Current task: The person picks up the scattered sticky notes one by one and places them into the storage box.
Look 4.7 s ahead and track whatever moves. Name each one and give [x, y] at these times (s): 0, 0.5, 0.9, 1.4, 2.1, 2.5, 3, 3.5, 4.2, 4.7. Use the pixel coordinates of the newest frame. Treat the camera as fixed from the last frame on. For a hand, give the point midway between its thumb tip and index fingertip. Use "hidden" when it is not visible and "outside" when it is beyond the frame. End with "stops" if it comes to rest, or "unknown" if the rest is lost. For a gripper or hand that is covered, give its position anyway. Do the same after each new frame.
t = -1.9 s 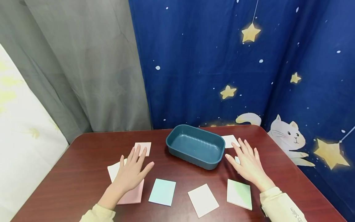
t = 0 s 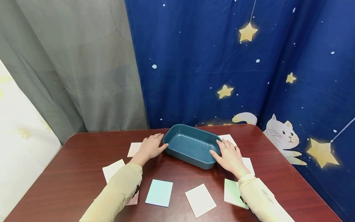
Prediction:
dark teal storage box: [192, 146] [192, 146] [192, 146] [190, 146] [188, 148] [187, 149] [186, 150] [186, 151] [189, 155] [189, 155]
left hand: [162, 140] [163, 142] [163, 143] [161, 147] [157, 152] [157, 157] [156, 162] [156, 164] [159, 155] [160, 154]
right hand: [211, 147] [211, 149] [211, 150] [209, 149] [208, 148] [206, 147] [206, 147] [205, 147] [215, 143] [227, 134]

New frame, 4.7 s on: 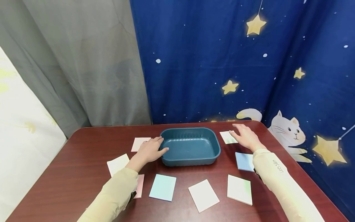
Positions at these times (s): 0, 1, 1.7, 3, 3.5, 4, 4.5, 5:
pale green sticky note pad: [229, 137] [228, 137] [228, 136] [227, 137] [229, 135] [232, 134] [218, 133] [203, 142]
right hand: [229, 128] [227, 133] [226, 137] [227, 136] [231, 131] [233, 124] [218, 122] [202, 131]

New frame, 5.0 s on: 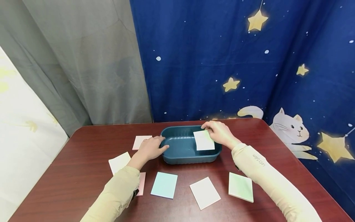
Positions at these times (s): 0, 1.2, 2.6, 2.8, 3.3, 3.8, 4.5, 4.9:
pale green sticky note pad: [204, 140] [203, 148] stops
right hand: [203, 129] [204, 140] [222, 132] [227, 134] [237, 146] [242, 154] [244, 157] [244, 158]

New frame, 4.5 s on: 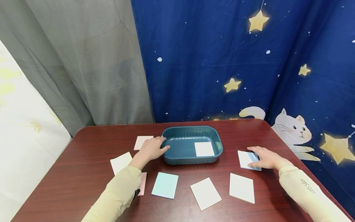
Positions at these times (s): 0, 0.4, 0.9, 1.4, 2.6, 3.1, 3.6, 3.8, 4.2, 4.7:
light blue sticky note pad: [249, 160] [249, 160] [250, 161] [250, 163] [248, 161] [247, 157] [247, 149] [244, 143] [236, 135] [223, 131]
right hand: [245, 158] [245, 159] [245, 160] [245, 163] [246, 156] [247, 151] [244, 141] [242, 135] [235, 127] [222, 123]

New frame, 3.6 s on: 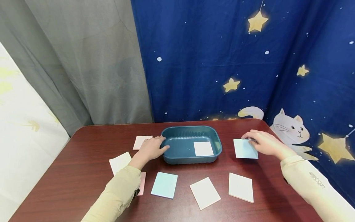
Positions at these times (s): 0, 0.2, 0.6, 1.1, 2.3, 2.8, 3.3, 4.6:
light blue sticky note pad: [246, 149] [243, 143] [235, 135] [223, 130] [205, 141] [204, 145] [204, 147] [204, 148]
right hand: [243, 141] [241, 135] [234, 127] [222, 122] [203, 132] [202, 136] [201, 138] [209, 143]

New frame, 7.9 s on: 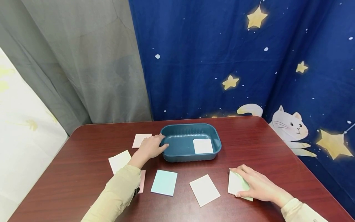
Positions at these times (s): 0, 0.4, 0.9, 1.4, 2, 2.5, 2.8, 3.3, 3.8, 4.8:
pale green sticky note pad: [240, 185] [240, 187] [241, 185] [241, 182] [236, 160] [227, 149] [221, 142] [214, 138] [208, 137] [203, 145]
right hand: [230, 183] [229, 182] [231, 175] [232, 169] [227, 149] [218, 136] [212, 131] [203, 127] [198, 128] [192, 137]

